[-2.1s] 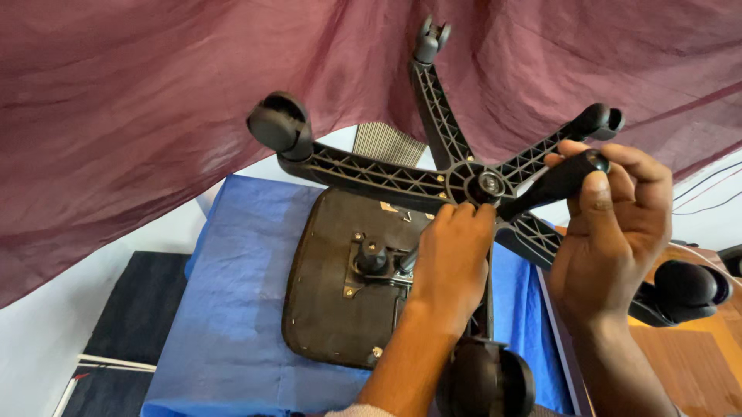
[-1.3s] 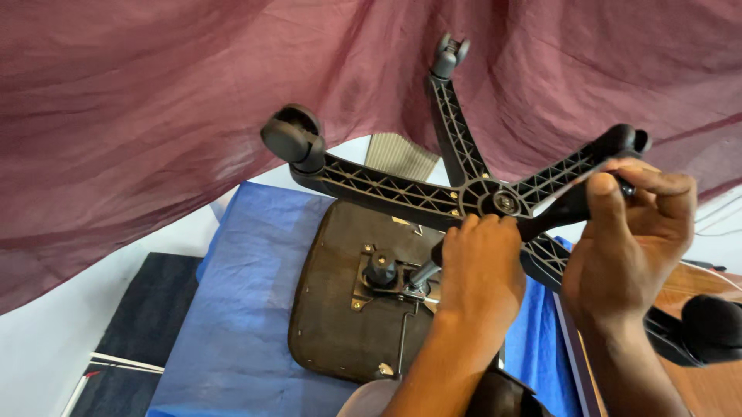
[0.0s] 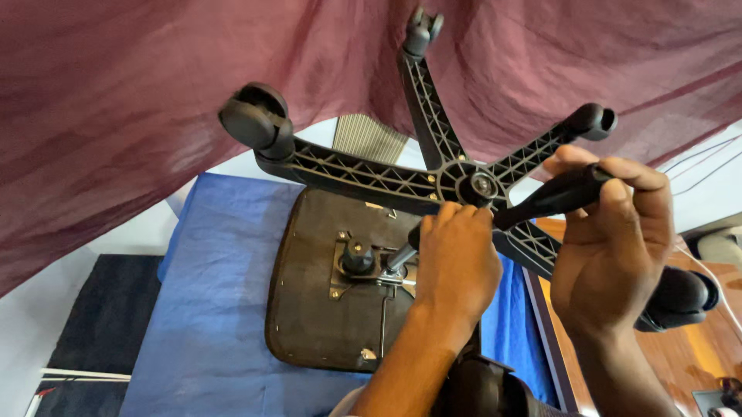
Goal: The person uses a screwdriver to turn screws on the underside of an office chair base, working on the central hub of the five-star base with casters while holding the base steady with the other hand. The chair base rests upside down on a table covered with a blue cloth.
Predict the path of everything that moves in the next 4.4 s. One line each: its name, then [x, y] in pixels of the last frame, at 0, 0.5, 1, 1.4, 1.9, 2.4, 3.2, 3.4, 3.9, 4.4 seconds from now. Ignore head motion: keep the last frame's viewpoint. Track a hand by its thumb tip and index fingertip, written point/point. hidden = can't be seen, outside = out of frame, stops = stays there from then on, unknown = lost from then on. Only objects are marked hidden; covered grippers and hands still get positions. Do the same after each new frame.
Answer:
black-handled screwdriver: [536, 205] [534, 198] [534, 190] [532, 193] [538, 192] [537, 189] [533, 188] [532, 188] [532, 185] [533, 192]
left hand: [480, 239]/[488, 232] [479, 235]/[485, 231] [475, 237]/[487, 215] [473, 234]/[485, 224] [473, 237]/[488, 218] [475, 232]/[486, 224] stops
right hand: [607, 197]/[611, 178] [600, 188]/[602, 169] [605, 175]/[609, 160] [604, 181]/[604, 155] [599, 178]/[604, 156] [601, 168]/[615, 150] [589, 155]/[599, 146] [600, 162]/[607, 136] [587, 154]/[605, 138] [584, 154]/[600, 150]

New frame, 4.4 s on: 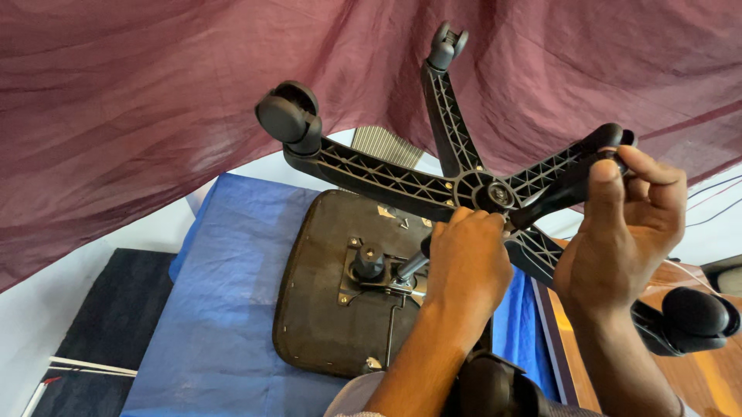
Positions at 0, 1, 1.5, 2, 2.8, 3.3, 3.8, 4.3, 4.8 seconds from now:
black-handled screwdriver: [551, 200] [550, 194] [549, 194] [553, 196] [550, 207] [548, 194] [538, 198] [542, 213] [543, 202]
right hand: [604, 165]/[621, 161] [612, 166]/[629, 143] [595, 162]/[619, 144] [604, 169]/[625, 152] [595, 179]/[608, 168] [601, 150]/[614, 141] [589, 165]/[602, 156] [594, 186]/[617, 178] [600, 179]/[617, 173]

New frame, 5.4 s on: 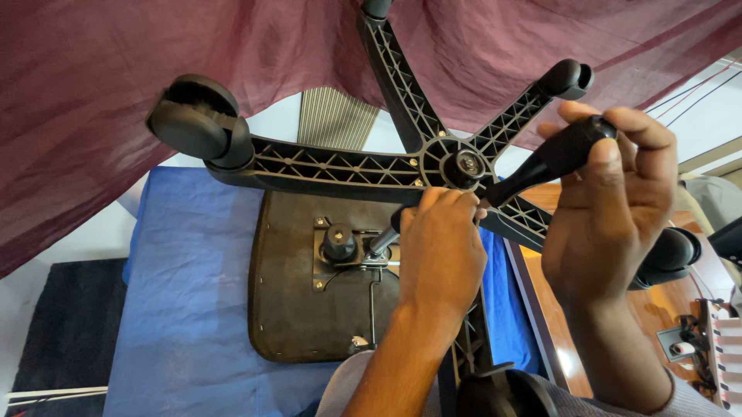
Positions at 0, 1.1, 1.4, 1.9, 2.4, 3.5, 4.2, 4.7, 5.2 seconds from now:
black-handled screwdriver: [532, 173] [525, 166] [529, 163] [557, 156] [640, 152] [593, 152] [578, 169] [584, 175] [595, 163]
black five-star chair base with casters: [454, 167] [453, 167] [457, 167] [454, 171] [459, 161] stops
left hand: [471, 220]/[480, 214] [476, 218]/[481, 169] [469, 220]/[480, 172] [447, 231]/[432, 221] [493, 224]/[484, 215] [463, 208]/[448, 190] [566, 199]/[562, 129] [579, 192]/[584, 151] [632, 165]/[603, 121]
right hand: [605, 153]/[618, 127] [603, 141]/[607, 120] [594, 145]/[609, 117] [624, 119]/[677, 81] outside [675, 125]/outside [629, 145]/[667, 131] [632, 154]/[659, 137] [646, 151]/[657, 124]

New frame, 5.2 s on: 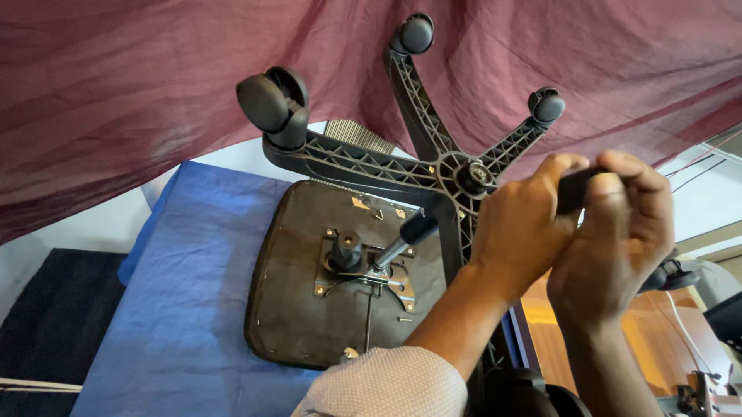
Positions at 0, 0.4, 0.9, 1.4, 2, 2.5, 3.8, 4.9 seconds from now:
black-handled screwdriver: [568, 193] [570, 198] [577, 203] [572, 214] [553, 206] [544, 229] [530, 225] [541, 215]
left hand: [597, 198]/[577, 163] [571, 216]/[563, 157] [565, 206]/[564, 182] [599, 208]/[569, 211] [563, 202]/[553, 204] [565, 249]/[555, 235] [554, 245]/[540, 233] [558, 213]/[541, 220]
right hand: [605, 183]/[614, 164] [601, 188]/[612, 171] [609, 202]/[609, 186] [606, 185]/[594, 199] [618, 169]/[590, 218] [617, 205]/[628, 253] [619, 211]/[616, 252] [604, 162]/[589, 218]

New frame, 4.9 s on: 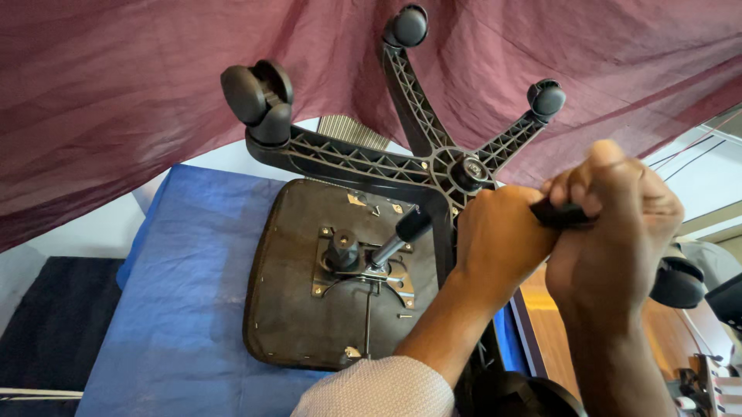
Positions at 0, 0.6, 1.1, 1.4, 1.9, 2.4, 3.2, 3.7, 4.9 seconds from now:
black-handled screwdriver: [550, 213] [548, 218] [549, 233] [542, 230] [544, 223] [544, 217] [551, 203] [573, 201] [566, 197]
left hand: [567, 210]/[549, 218] [562, 218]/[548, 224] [570, 243]/[550, 239] [558, 237]/[546, 236] [557, 232]/[534, 231] [563, 240]/[540, 225] [570, 205]/[542, 210] [554, 215]/[543, 202] [505, 208]/[506, 200]
right hand: [612, 157]/[599, 216] [605, 183]/[596, 230] [618, 185]/[629, 249] [635, 191]/[631, 233] [656, 206]/[648, 236] [654, 206]/[647, 239] [617, 185]/[627, 185] [658, 193]/[659, 181] [585, 186]/[616, 153]

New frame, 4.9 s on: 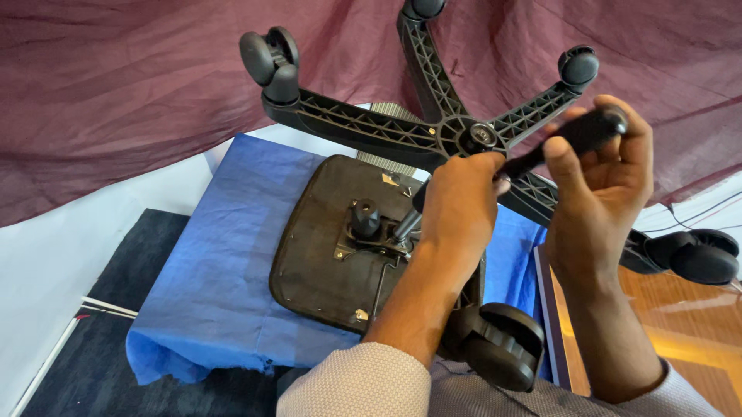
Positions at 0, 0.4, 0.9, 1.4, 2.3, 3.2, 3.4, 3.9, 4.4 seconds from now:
black-handled screwdriver: [543, 154] [543, 150] [551, 159] [549, 143] [541, 139] [550, 147] [553, 148] [548, 142] [549, 139]
left hand: [497, 176]/[502, 169] [482, 182]/[497, 173] [496, 182]/[500, 174] [491, 172]/[503, 166] [490, 170]/[490, 175] [492, 175]/[495, 177] stops
right hand: [559, 139]/[600, 107] [562, 149]/[595, 122] [527, 159]/[561, 123] [527, 155]/[547, 129] [514, 153]/[531, 132] [523, 157]/[546, 122] [524, 148]/[550, 122] [523, 148]/[550, 114] [529, 145]/[540, 127]

